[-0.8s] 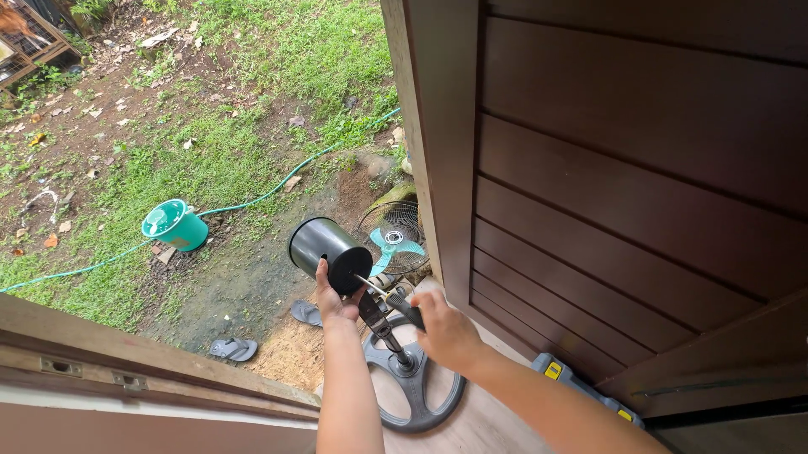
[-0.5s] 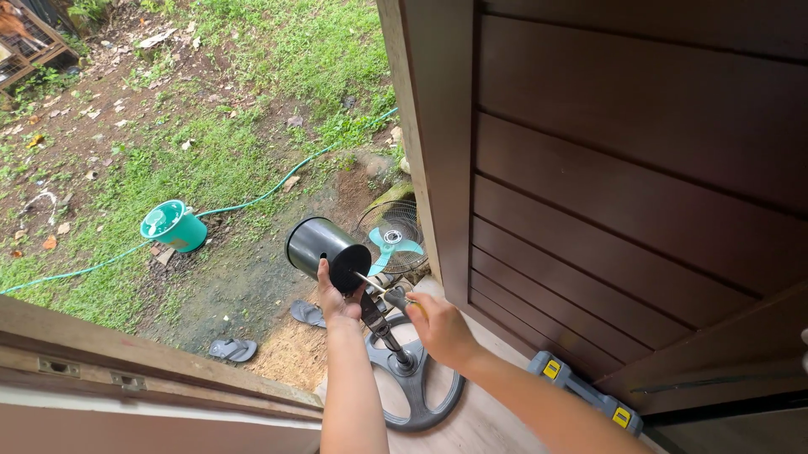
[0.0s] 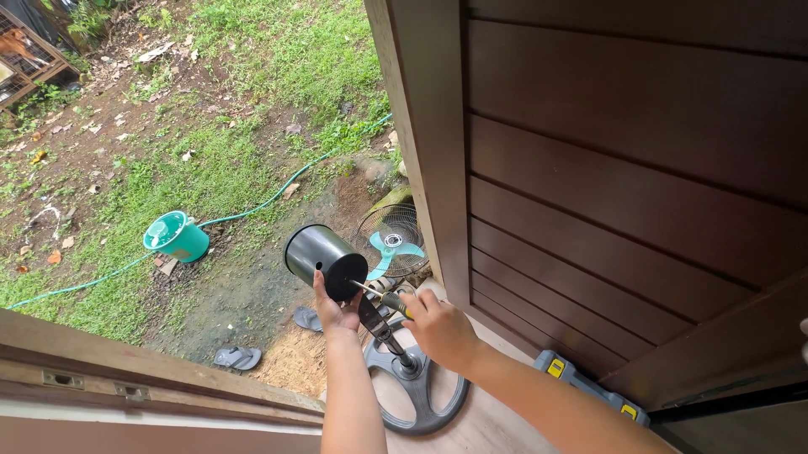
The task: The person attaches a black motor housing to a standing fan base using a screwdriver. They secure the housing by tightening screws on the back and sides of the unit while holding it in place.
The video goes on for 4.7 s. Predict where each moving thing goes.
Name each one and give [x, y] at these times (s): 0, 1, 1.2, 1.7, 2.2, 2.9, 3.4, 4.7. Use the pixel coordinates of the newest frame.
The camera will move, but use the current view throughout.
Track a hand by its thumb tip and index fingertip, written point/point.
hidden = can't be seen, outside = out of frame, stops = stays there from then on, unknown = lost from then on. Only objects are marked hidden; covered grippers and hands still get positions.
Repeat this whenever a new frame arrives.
black and yellow screwdriver: [393, 301] [393, 303] [395, 308] [406, 326] [481, 337] [393, 291] [341, 285] outside
left hand: [314, 273]/[326, 270] [354, 292]/[367, 283] [359, 289]/[367, 285] [359, 287]/[368, 286] [330, 269]/[329, 293] [285, 277]/[277, 284] [299, 256]/[302, 259] outside
right hand: [405, 319]/[405, 297] [402, 310]/[411, 298] [411, 333]/[408, 308] [426, 319]/[407, 320] [468, 366]/[456, 357] [381, 309]/[381, 281] [349, 307]/[352, 263] outside

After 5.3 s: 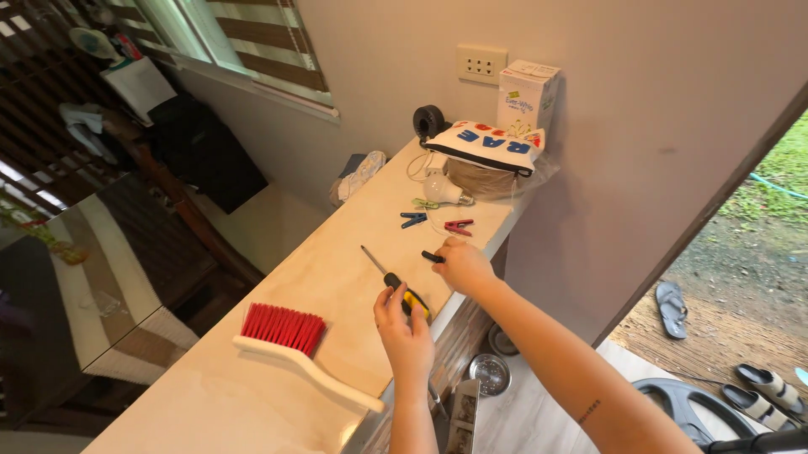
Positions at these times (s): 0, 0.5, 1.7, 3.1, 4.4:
white hand brush with red bristles: [293, 351] [293, 351] [658, 285] [552, 355] [294, 365]
small black fan knob: [433, 257] [418, 303] [542, 303] hidden [473, 430]
black plastic ring nut: hidden hidden hidden [243, 429] [487, 371]
left hand: [416, 305]/[404, 284] [401, 301]/[405, 287] [530, 304]/[534, 307] [490, 339]/[497, 335] [470, 391]/[484, 391]
right hand: [437, 268]/[439, 254] [419, 317]/[410, 302] [677, 366]/[682, 349] [612, 430]/[620, 401] outside/[523, 443]

